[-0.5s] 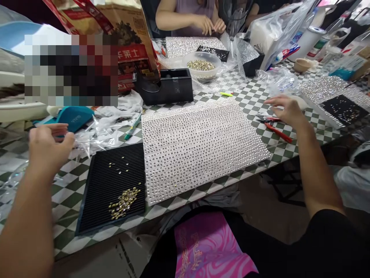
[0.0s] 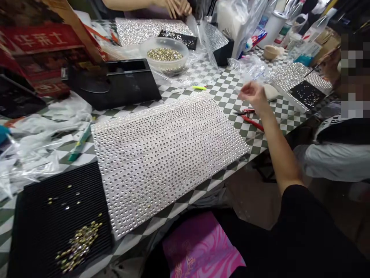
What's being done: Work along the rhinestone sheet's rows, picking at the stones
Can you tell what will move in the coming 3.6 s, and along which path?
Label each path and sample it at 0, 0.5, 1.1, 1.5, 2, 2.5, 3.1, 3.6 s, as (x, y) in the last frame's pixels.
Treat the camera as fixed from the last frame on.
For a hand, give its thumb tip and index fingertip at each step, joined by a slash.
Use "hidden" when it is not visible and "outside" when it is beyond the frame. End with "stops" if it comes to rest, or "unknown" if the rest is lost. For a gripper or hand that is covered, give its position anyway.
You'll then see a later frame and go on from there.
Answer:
small clear plastic glue cone: (244, 94) (207, 107) (179, 126) (164, 178) (155, 169) (153, 169) (121, 191) (93, 205)
red-handled cutting pliers: (250, 117) (250, 117) (250, 117) (250, 117) (250, 115) (219, 134) (159, 177) (235, 99)
right hand: (234, 94)/(240, 92) (205, 113)/(203, 104) (177, 134)/(176, 130) (168, 185)/(162, 164) (245, 120)/(254, 110) (227, 150)/(219, 141) (162, 200)/(174, 192) (232, 115)/(237, 103)

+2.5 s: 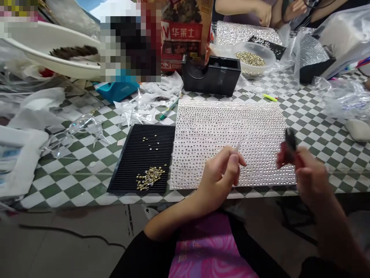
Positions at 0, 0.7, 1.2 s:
small clear plastic glue cone: (236, 151) (213, 155) (195, 155)
red-handled cutting pliers: (289, 149) (231, 159) (317, 121)
left hand: (240, 154)/(242, 169) (215, 159)/(223, 173) (200, 162)/(208, 167)
right hand: (302, 168)/(281, 155) (237, 178)/(232, 177) (309, 136)/(315, 127)

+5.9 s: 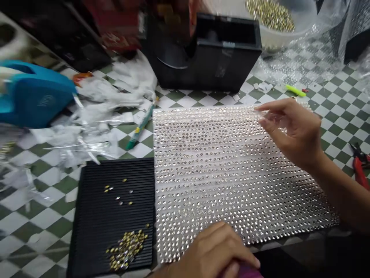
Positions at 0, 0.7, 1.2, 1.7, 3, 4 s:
small clear plastic glue cone: (262, 114) (269, 259) (265, 257) (261, 259) (260, 262) (262, 263)
right hand: (259, 121)/(256, 114) outside/(289, 260) (249, 277)/outside (255, 276)/outside outside (255, 272)/outside

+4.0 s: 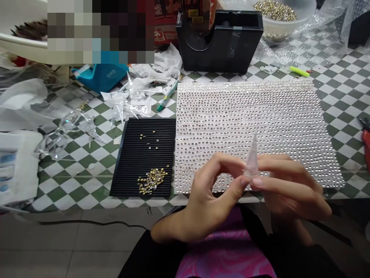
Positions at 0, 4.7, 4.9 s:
small clear plastic glue cone: (252, 159) (268, 83) (265, 83)
left hand: (252, 179)/(251, 175) (245, 197)/(255, 197) (230, 178)/(252, 174)
right hand: (249, 181)/(250, 185) (258, 86)/(259, 86) (260, 86)/(259, 87)

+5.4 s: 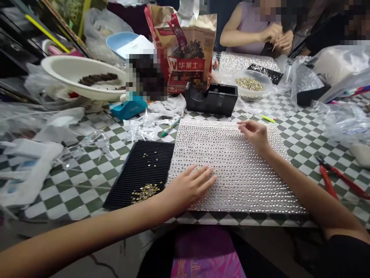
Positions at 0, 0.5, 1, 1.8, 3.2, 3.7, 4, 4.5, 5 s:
small clear plastic glue cone: (242, 125) (242, 126) (235, 126) (237, 127) (234, 126) (234, 124) (231, 126) (232, 125) (229, 125)
left hand: (205, 188)/(214, 179) (265, 193)/(281, 198) (269, 196)/(287, 199) (201, 161)/(215, 148) stops
right hand: (238, 127)/(237, 125) (237, 125)/(237, 127) (232, 126)/(232, 130) (232, 128)/(232, 130) (230, 127)/(230, 129) (230, 125)/(230, 126) (229, 127)/(229, 129) (229, 126)/(230, 128) (226, 127)/(227, 128)

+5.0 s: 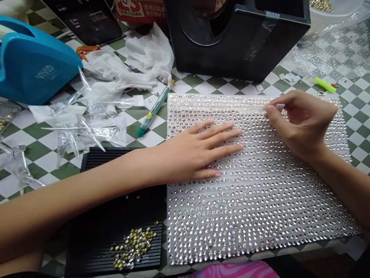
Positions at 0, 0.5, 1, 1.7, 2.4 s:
small clear plastic glue cone: (274, 107) (272, 108) (269, 107) (279, 101) (265, 109)
right hand: (265, 110)/(267, 114) (263, 110)/(265, 115) (261, 107)/(262, 113) (266, 102)/(268, 109) (256, 110)/(257, 116)

